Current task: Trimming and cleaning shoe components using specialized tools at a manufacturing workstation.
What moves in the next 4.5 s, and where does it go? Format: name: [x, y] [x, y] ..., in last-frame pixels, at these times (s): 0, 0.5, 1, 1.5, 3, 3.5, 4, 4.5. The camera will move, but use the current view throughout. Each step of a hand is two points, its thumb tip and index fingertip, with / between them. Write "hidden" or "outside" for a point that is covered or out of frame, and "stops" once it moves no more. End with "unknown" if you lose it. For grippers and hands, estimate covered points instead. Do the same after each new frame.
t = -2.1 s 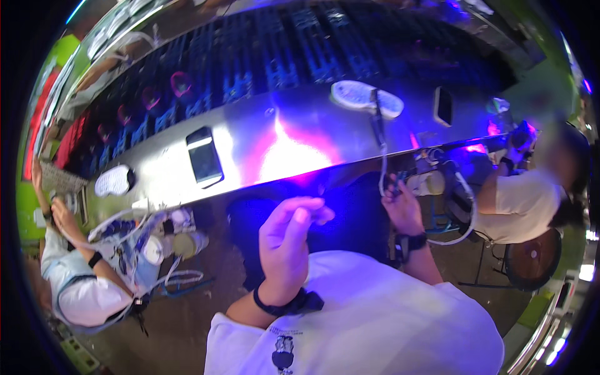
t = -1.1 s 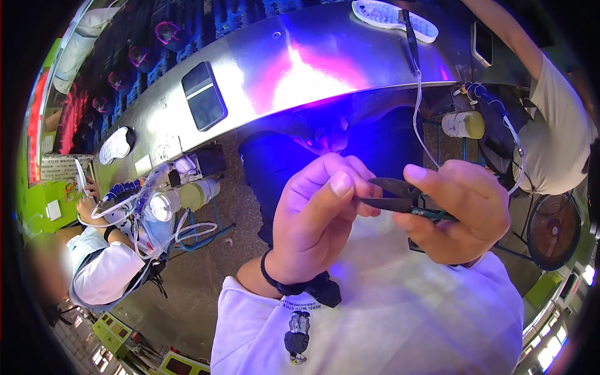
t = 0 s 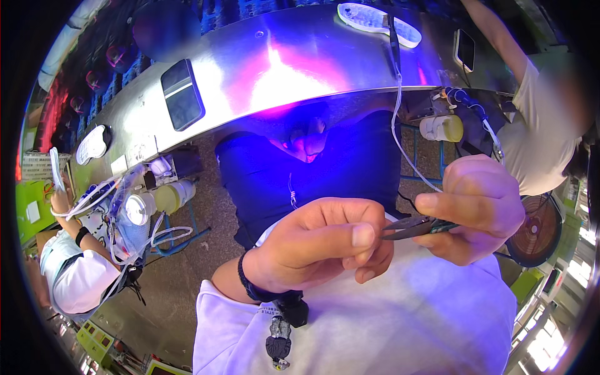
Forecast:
green-handled thread snips: [419, 226] [416, 231] [413, 224] [440, 202] [392, 197] [422, 165] [401, 195] [404, 191]
left hand: [366, 228]/[349, 261] [364, 217]/[349, 253] [368, 211]/[354, 249] [360, 196]/[359, 220] [336, 187]/[341, 184] [341, 194]/[345, 190] [348, 182]/[353, 181] [355, 179]/[359, 179]
right hand: [420, 232]/[422, 196] [422, 239]/[415, 206] [417, 235]/[410, 198] [430, 218]/[427, 174] [390, 211]/[397, 162] [409, 183]/[423, 133] [400, 209]/[405, 163] [402, 204]/[407, 159]

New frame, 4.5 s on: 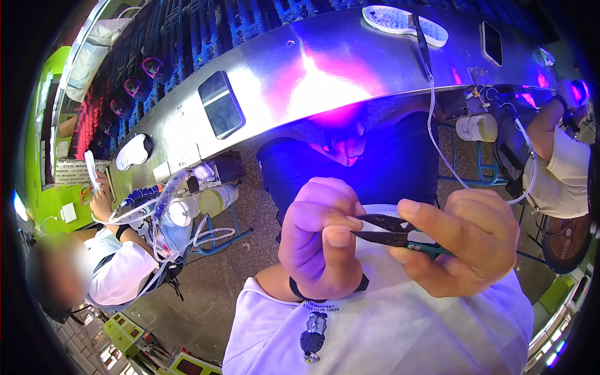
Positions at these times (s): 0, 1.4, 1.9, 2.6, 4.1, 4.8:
green-handled thread snips: [401, 235] [414, 227] [419, 228] [423, 219] [438, 205] [442, 199]
left hand: [338, 229]/[350, 223] [361, 223]/[366, 217] [363, 223]/[371, 216] [372, 214]/[380, 210] [396, 193]/[396, 208] [401, 185]/[404, 201]
right hand: [402, 245]/[403, 202] [410, 240]/[416, 197] [415, 241]/[422, 198] [414, 230]/[421, 190] [435, 220]/[433, 181] [440, 210]/[439, 177]

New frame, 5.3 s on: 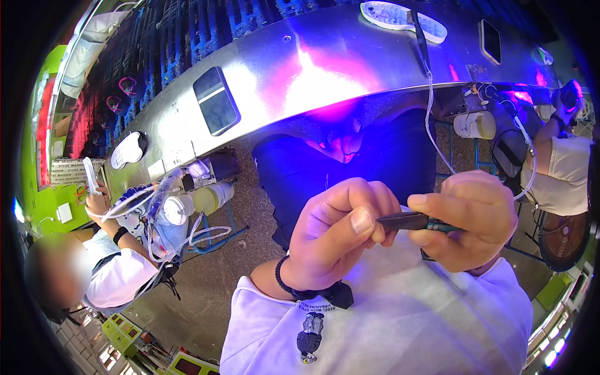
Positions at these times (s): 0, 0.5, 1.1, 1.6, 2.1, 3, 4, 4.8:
green-handled thread snips: [422, 222] [421, 220] [424, 218] [436, 205] [428, 216] [430, 210] [433, 207] [440, 204]
left hand: [360, 214]/[365, 229] [366, 209]/[371, 227] [369, 207]/[374, 226] [374, 208]/[379, 226] [375, 203]/[379, 221] [381, 195]/[385, 216] [391, 194]/[392, 213] [399, 192]/[399, 211]
right hand: [411, 234]/[411, 199] [413, 237]/[414, 193] [414, 236]/[417, 193] [417, 221]/[422, 183] [417, 228]/[418, 191] [422, 226]/[423, 186] [425, 224]/[425, 182] [430, 217]/[432, 181]

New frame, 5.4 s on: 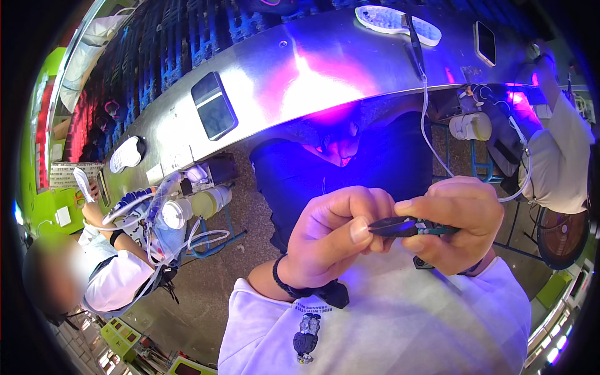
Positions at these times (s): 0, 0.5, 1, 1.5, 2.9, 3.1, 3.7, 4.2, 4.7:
green-handled thread snips: [413, 227] [415, 224] [422, 218] [430, 206] [431, 214] [431, 210] [415, 203] [412, 202] [418, 206]
left hand: [359, 226]/[363, 241] [364, 223]/[366, 241] [367, 221]/[370, 244] [373, 231]/[375, 252] [369, 198]/[384, 199] [370, 195]/[386, 197] [361, 190]/[379, 185] [359, 189]/[381, 186] [361, 187]/[385, 191]
right hand: [403, 247]/[405, 202] [402, 240]/[401, 204] [406, 234]/[406, 197] [413, 223]/[414, 186] [414, 226]/[420, 191] [417, 223]/[422, 185] [405, 214]/[409, 179] [401, 214]/[407, 180] [413, 216]/[415, 180]

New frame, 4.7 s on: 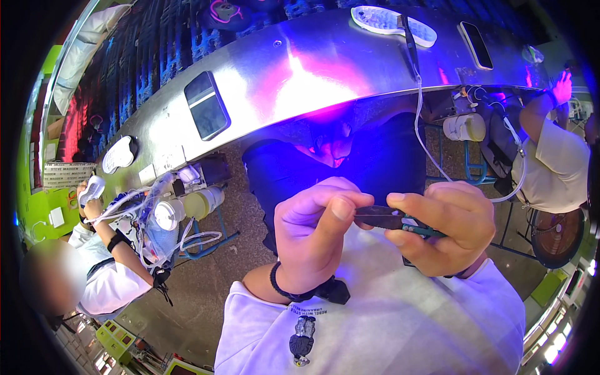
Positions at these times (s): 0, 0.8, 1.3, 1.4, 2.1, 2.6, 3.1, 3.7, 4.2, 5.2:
green-handled thread snips: [399, 220] [396, 218] [394, 216] [393, 216] [416, 211] [447, 138] [443, 109] hidden hidden hidden
right hand: [395, 230]/[397, 194] [386, 230]/[390, 194] [389, 227]/[392, 192] [389, 227]/[392, 191] [401, 224]/[410, 188] [449, 125]/[439, 128] [449, 99]/[441, 100] [439, 90]/[436, 87] [439, 84]/[435, 83] [443, 95]/[436, 92]

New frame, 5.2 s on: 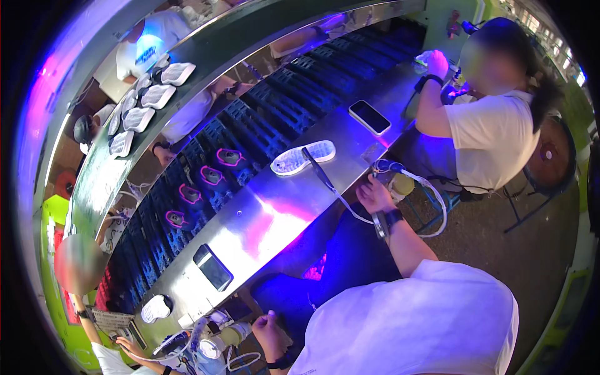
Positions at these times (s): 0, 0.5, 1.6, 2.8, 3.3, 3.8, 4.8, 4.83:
black glue brush with hose: [318, 169] [321, 163] [324, 178] [303, 226] [296, 230] [316, 250] [327, 237] [327, 237]
dark shoe upper with pink trim: [191, 195] [191, 195] [191, 195] [270, 257] [278, 258] [278, 256] [276, 247] [276, 247]
left hand: [272, 314]/[276, 320] [259, 251]/[257, 259] [171, 194]/[170, 195] [306, 270]/[271, 257] [301, 277]/[287, 262] [297, 276]/[287, 258] [309, 251]/[280, 233] [309, 250]/[279, 232]
right hand: [369, 178]/[365, 178] [333, 178]/[331, 162] [340, 191]/[337, 183] [317, 228]/[308, 215] [309, 235]/[303, 224] [330, 250]/[322, 240] [341, 245]/[330, 233] [342, 245]/[330, 233]

